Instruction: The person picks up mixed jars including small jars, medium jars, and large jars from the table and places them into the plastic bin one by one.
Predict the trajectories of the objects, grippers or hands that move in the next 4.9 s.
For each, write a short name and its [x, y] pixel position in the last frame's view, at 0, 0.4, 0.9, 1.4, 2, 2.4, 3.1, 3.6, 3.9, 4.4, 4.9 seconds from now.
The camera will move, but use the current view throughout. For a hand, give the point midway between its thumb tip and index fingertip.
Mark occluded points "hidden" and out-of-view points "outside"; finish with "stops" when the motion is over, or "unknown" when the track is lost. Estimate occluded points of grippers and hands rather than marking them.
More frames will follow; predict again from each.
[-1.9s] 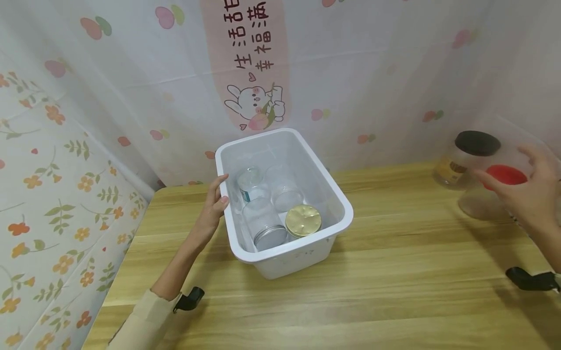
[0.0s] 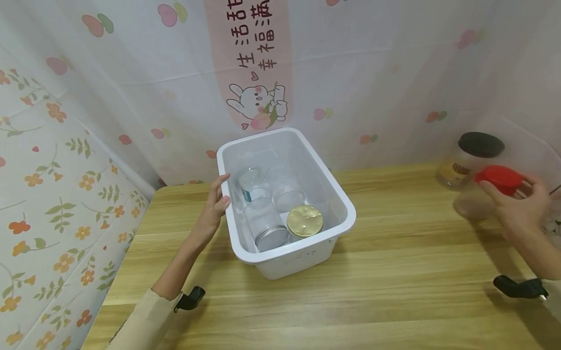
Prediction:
clear jar with red lid: [486, 193] [478, 191] [463, 191] [448, 190] [434, 184] [425, 182] [413, 179] [405, 177] [401, 175] [394, 174] [389, 173]
right hand: [506, 178] [498, 177] [479, 177] [465, 176] [448, 169] [439, 167] [425, 163] [416, 160] [411, 159] [403, 158] [397, 158]

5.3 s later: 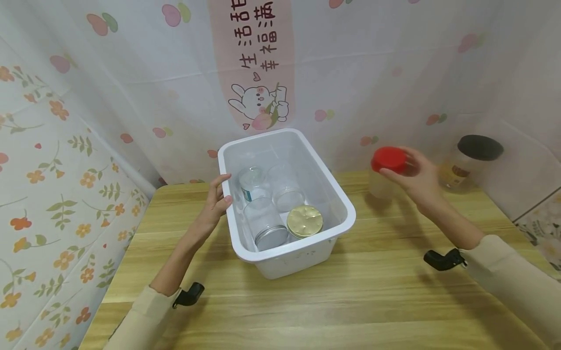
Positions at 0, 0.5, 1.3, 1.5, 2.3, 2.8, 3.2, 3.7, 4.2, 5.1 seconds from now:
clear jar with red lid: [386, 174] [378, 171] [366, 163] [363, 161] [354, 153] [347, 148] [341, 146] [336, 142] [331, 140] [317, 137]
right hand: [393, 158] [383, 156] [369, 149] [365, 146] [355, 139] [346, 136] [340, 134] [333, 131] [329, 128] [315, 123]

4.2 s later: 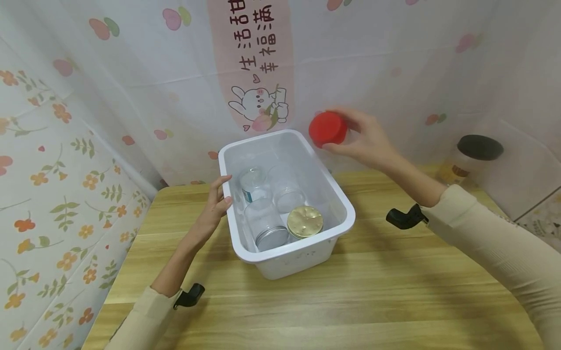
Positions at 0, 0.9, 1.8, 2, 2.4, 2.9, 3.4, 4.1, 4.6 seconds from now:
clear jar with red lid: [330, 141] [316, 138] [303, 142] [301, 143] [296, 146] [289, 154] [282, 161] [279, 234] [279, 234]
right hand: [328, 129] [314, 124] [299, 130] [297, 131] [292, 135] [283, 144] [277, 152] [279, 152] [296, 152]

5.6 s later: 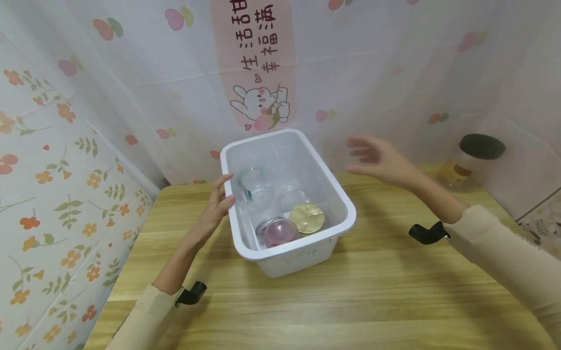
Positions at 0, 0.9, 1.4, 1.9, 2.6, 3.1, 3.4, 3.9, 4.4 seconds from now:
right hand: [351, 155] [389, 169] [405, 170] [436, 169] [476, 163] [485, 153] [489, 150] [487, 145] [491, 144]

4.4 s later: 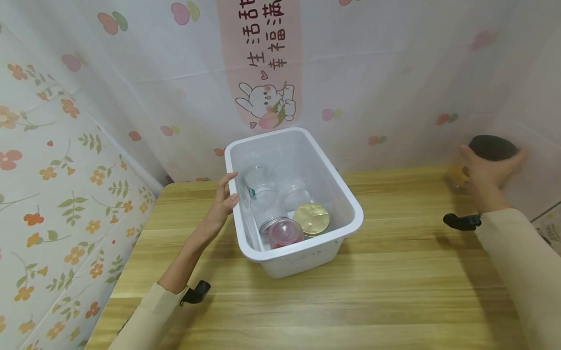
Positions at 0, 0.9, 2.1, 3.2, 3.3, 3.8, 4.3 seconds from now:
clear jar with black lid and yellow label: [479, 163] [475, 166] [456, 175] [436, 177] [434, 177] [425, 177] [417, 178]
right hand: [502, 145] [494, 151] [464, 160] [444, 164] [443, 164] [435, 162] [425, 164]

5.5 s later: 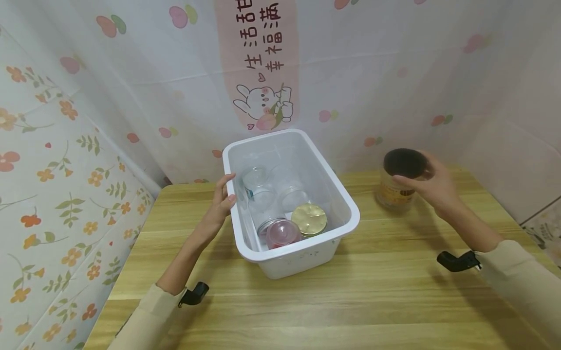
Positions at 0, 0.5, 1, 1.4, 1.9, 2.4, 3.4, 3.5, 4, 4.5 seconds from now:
clear jar with black lid and yellow label: [400, 179] [393, 172] [386, 166] [380, 162] [374, 160] [371, 157] [359, 146] [357, 145] [350, 141] [348, 134]
right hand: [406, 165] [398, 159] [389, 153] [383, 151] [375, 149] [373, 147] [357, 138] [356, 137] [348, 133] [344, 125]

